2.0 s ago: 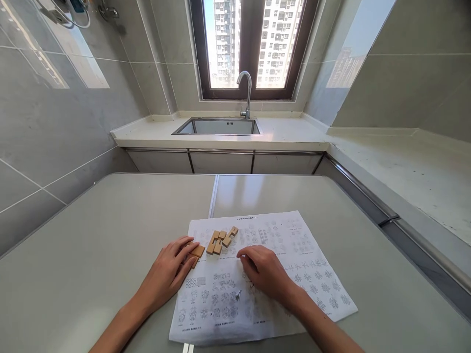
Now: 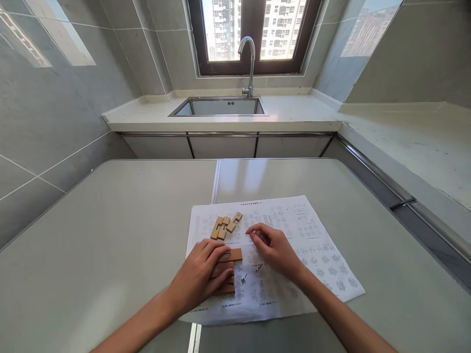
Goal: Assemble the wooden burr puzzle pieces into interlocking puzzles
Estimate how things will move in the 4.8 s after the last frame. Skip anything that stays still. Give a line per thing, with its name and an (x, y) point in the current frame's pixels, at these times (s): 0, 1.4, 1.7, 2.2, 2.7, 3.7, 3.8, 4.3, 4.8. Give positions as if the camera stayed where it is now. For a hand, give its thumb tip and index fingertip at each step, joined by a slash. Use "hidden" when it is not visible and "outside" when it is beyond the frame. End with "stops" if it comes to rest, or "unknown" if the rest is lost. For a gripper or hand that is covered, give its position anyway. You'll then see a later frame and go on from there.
brown slotted wooden slat: (229, 255) (248, 232) (247, 232) (248, 221) (242, 218) (245, 219) stops
brown notched wooden slat: (224, 270) (242, 240) (241, 240) (236, 235) stops
brown wooden slat with black mark: (224, 287) (250, 255) (251, 254) (256, 249) (257, 236) (254, 224) stops
left hand: (227, 268)/(232, 254) (238, 226)/(238, 230) (243, 231)/(239, 233) (238, 225)/(235, 230) (233, 221)/(233, 228) (242, 233)/(241, 229) stops
right hand: (252, 234)/(248, 238) (249, 258)/(251, 250) (252, 258)/(256, 250) (256, 256)/(263, 248) (257, 236)/(264, 244) (260, 225)/(263, 236) stops

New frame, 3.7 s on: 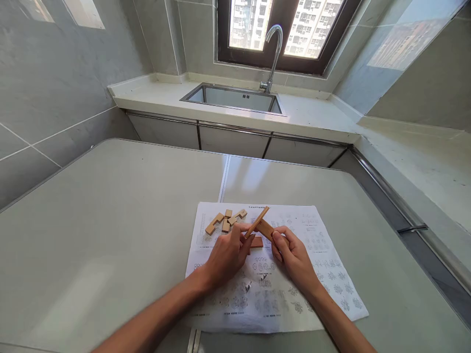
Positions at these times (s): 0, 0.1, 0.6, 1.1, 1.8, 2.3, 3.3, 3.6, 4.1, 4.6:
brown slotted wooden slat: (256, 223) (256, 223) (259, 221) (259, 223) (259, 225) (259, 226) (266, 232) (265, 234) (262, 234) (246, 229)
brown wooden slat with black mark: (266, 229) (266, 230) (267, 230) (266, 231) (267, 232) (266, 232) (263, 231) (262, 232) (258, 233) (245, 237)
left hand: (252, 237)/(250, 232) (251, 237)/(251, 232) (250, 236)/(252, 233) (251, 237)/(254, 234) (256, 241)/(252, 235) (254, 240)/(251, 239) (258, 245)/(253, 248) (261, 253)/(257, 243) (256, 233)/(251, 229) (237, 214)/(241, 229)
right hand: (274, 232)/(273, 243) (275, 232)/(272, 243) (274, 233)/(271, 242) (274, 233)/(271, 242) (274, 234)/(272, 244) (273, 235)/(269, 242) (267, 237)/(267, 248) (267, 238)/(264, 246) (263, 244)/(260, 249) (261, 244)/(258, 238)

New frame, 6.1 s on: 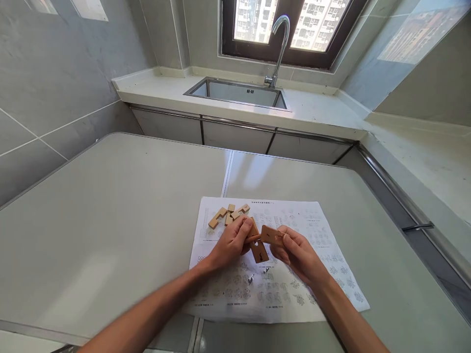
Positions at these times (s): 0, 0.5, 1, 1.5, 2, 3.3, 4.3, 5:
brown slotted wooden slat: (252, 239) (254, 242) (256, 245) (262, 235) (265, 233) (273, 221) (318, 212) (322, 219)
brown notched wooden slat: (273, 236) (272, 238) (256, 245) (266, 230) (271, 229) (269, 221) (315, 214) (319, 221)
brown wooden slat with black mark: (257, 244) (256, 246) (254, 247) (265, 240) (269, 242) (272, 223) (318, 209) (322, 222)
left hand: (253, 218)/(248, 235) (255, 221)/(252, 237) (244, 213)/(258, 233) (280, 270)/(265, 218) (279, 273)/(267, 219) (262, 231)/(259, 212) (264, 238)/(265, 231) (262, 242)/(267, 242)
right hand: (283, 234)/(282, 247) (280, 233)/(273, 234) (269, 241)/(260, 240) (274, 233)/(266, 235) (277, 230)/(274, 237) (278, 230)/(280, 244) (308, 216)/(311, 214) (289, 220)/(295, 228)

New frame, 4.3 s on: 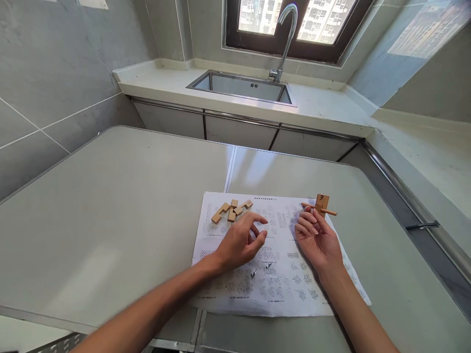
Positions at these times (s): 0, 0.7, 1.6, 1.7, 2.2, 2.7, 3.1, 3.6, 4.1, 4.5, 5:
brown wooden slat with black mark: (321, 206) (323, 217) stops
pale notched wooden block: (220, 213) (220, 213) hidden hidden hidden hidden (214, 242) (212, 236) stops
pale notched wooden block: (233, 210) (233, 210) (233, 210) (233, 210) (224, 224) (219, 225) (216, 230) (214, 227) (211, 228) (209, 223) (209, 223)
pale notched wooden block: (244, 207) (244, 207) (244, 207) (244, 207) (244, 217) (243, 220) (244, 227) (243, 230) (244, 230) (244, 232) (255, 239)
left hand: (266, 233)/(267, 226) (265, 237)/(270, 237) (244, 240)/(241, 216) (244, 246)/(241, 219) (228, 253)/(232, 230) (222, 247)/(228, 231) (226, 249)/(224, 228) (222, 244)/(223, 223) (221, 246)/(223, 222) (219, 244)/(220, 221) (223, 253)/(218, 216)
right hand: (312, 212)/(314, 210) (292, 215)/(298, 223) (264, 242)/(267, 240) (262, 240)/(265, 233) (234, 243)/(236, 215) (232, 236)/(235, 214) (240, 236)/(244, 219) (242, 236)/(242, 229) (243, 236)/(242, 229) (243, 234)/(242, 229) (252, 225)/(246, 237)

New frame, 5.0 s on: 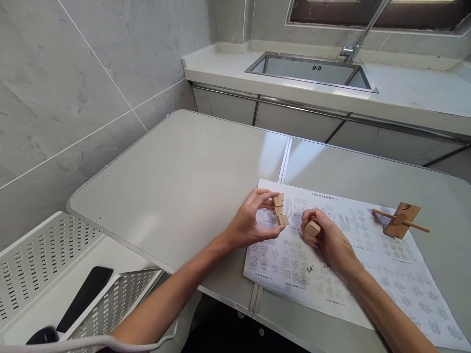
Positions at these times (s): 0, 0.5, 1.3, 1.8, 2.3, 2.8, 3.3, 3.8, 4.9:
pale notched wooden block: (280, 212) (282, 216) (294, 233) (299, 240) (294, 225) (270, 200) (276, 205) (296, 232) (301, 243)
pale notched wooden block: (280, 199) (280, 199) (280, 199) (280, 199) (280, 199) (279, 198) (297, 217) (309, 244) (314, 239)
pale notched wooden block: (312, 227) (299, 222) (296, 231) (296, 230) (293, 218) (268, 197) (274, 199) (296, 224) (299, 233)
left hand: (284, 232)/(283, 196) (285, 233)/(288, 201) (290, 248)/(304, 220) (295, 256)/(309, 224) (294, 246)/(298, 209) (276, 215)/(266, 185) (279, 222)/(273, 188) (291, 251)/(298, 208) (296, 254)/(309, 227)
right hand: (315, 212)/(303, 223) (297, 228)/(300, 222) (300, 233)/(300, 245) (305, 226)/(316, 248) (317, 212)/(307, 241) (273, 213)/(279, 195) (298, 217)/(283, 206) (311, 247)/(283, 224) (300, 239)/(285, 235)

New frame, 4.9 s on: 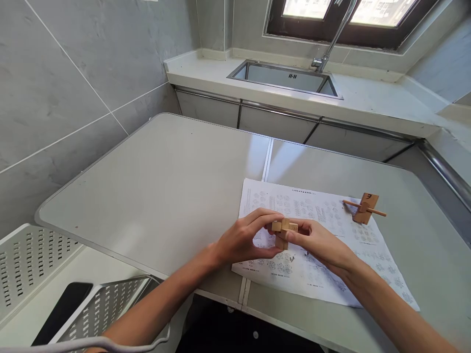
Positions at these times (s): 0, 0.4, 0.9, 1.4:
pale notched wooden block: (282, 235) (278, 222) (283, 236) (337, 206)
pale notched wooden block: (288, 227) (281, 217) (289, 234) (341, 209)
pale notched wooden block: (280, 227) (276, 214) (278, 232) (336, 203)
left hand: (278, 246)/(288, 219) (278, 238)/(275, 205) (278, 251)/(286, 216) (268, 232)/(273, 216)
right hand: (280, 232)/(269, 230) (288, 221)/(279, 213) (291, 229)/(296, 252) (340, 207)/(339, 218)

